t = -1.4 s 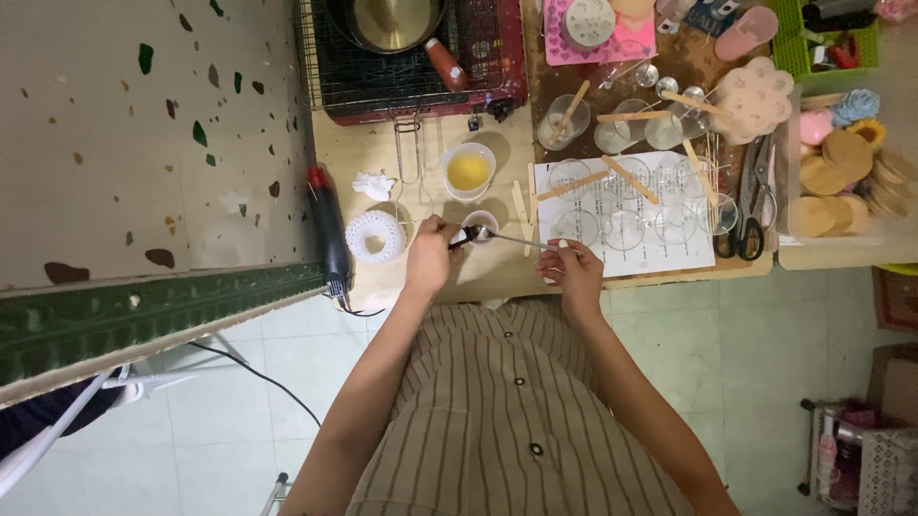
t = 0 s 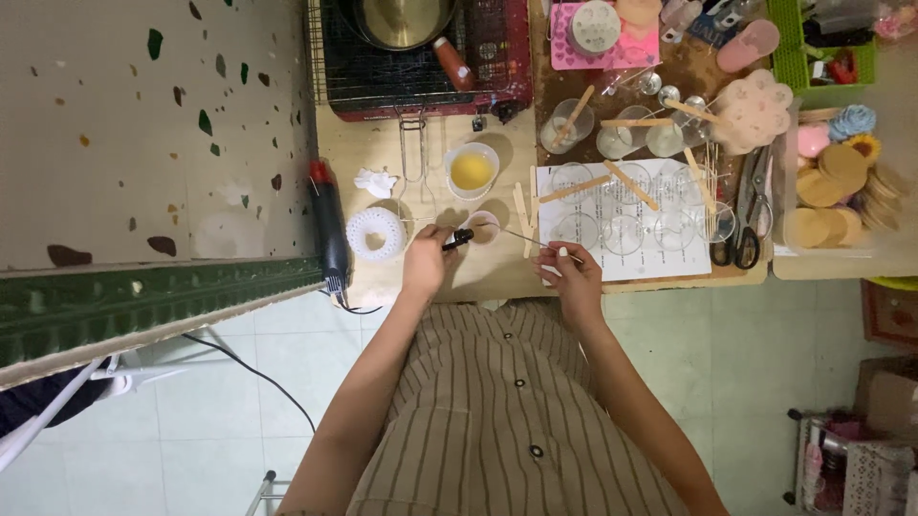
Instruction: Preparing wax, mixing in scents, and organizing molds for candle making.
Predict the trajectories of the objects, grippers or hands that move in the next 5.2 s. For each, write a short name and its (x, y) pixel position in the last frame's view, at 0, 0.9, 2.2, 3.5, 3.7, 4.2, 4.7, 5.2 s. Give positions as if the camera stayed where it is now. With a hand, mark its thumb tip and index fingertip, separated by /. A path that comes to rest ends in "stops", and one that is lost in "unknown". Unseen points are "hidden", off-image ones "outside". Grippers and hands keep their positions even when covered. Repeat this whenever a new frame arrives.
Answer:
small dark glass bottle: (456, 239) (455, 240) (441, 196) (352, 263) (369, 292) (384, 297) (392, 291) (397, 288)
long metal measuring spoon: (526, 239) (526, 238) (481, 158) (481, 158) (481, 158) hidden hidden hidden
black saucepan with wooden handle: (400, 11) (400, 11) (400, 11) (475, 35) (514, 97) (542, 169) (551, 183) (549, 193)
left hand: (451, 253)/(454, 228) (451, 252)/(453, 230) (449, 227)/(447, 183) (370, 290)/(360, 248) (384, 316)/(376, 280) (391, 319)/(391, 289) (399, 313)/(396, 282) (405, 310)/(401, 278)
right hand: (561, 249)/(550, 245) (565, 245)/(554, 242) (493, 114)/(505, 93) (529, 140)/(532, 152) (552, 193)/(553, 198) (571, 254)/(575, 258) (572, 264)/(582, 269) (569, 271)/(579, 277)

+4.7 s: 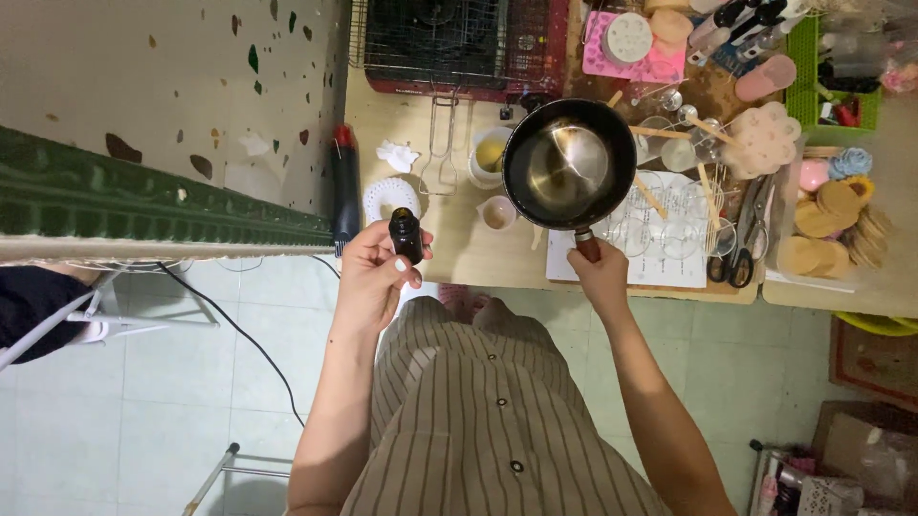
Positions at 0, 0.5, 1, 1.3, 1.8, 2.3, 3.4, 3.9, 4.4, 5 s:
black saucepan with wooden handle: (568, 163) (564, 173) (562, 177) (560, 177) (559, 178) (562, 177) (560, 178) (554, 179) stops

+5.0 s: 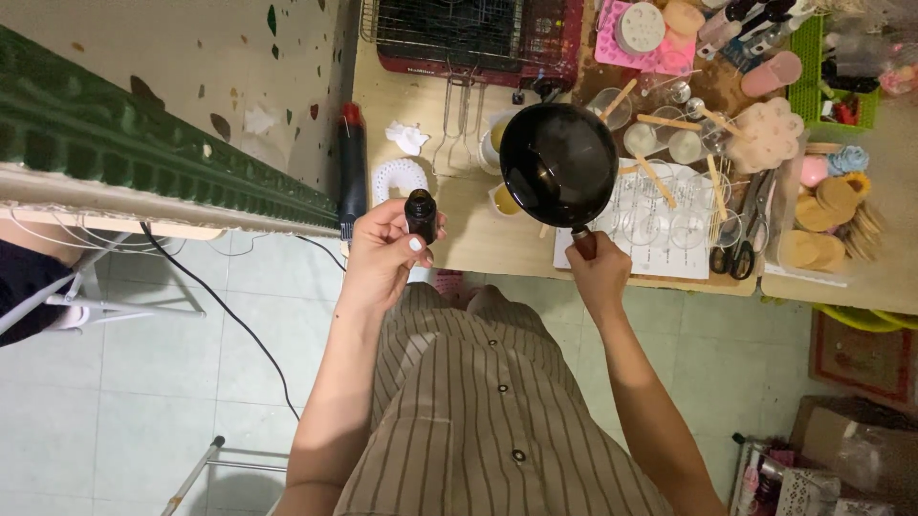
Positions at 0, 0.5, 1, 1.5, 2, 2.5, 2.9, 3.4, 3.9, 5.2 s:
small dark glass bottle: (420, 215) (421, 212) (416, 196) (424, 192) (434, 175) (495, 171) (624, 186) (827, 179) (841, 106) hidden
black saucepan with wooden handle: (558, 165) (580, 155) (556, 21) outside outside stops
black bottle cap: hidden hidden (596, 245) (596, 245) (596, 245) (587, 257) (700, 164) (857, 172) (860, 104) hidden
left hand: (427, 242)/(426, 209) (427, 234)/(426, 204) (425, 220)/(423, 188) (435, 213)/(430, 182) (444, 199)/(442, 167) (496, 198)/(502, 162) (607, 205)/(624, 170) (801, 204)/(820, 166) (824, 128)/(848, 88) (431, 256)/(457, 270)
right hand: (572, 248)/(584, 248) (581, 245)/(584, 252) (568, 117)/(568, 125) (474, 31)/(480, 44) (578, 194)/(577, 201) (583, 265)/(589, 254) (710, 186)/(727, 146) (861, 138)/(854, 124) (869, 117)/(870, 85) (701, 210)/(700, 208)

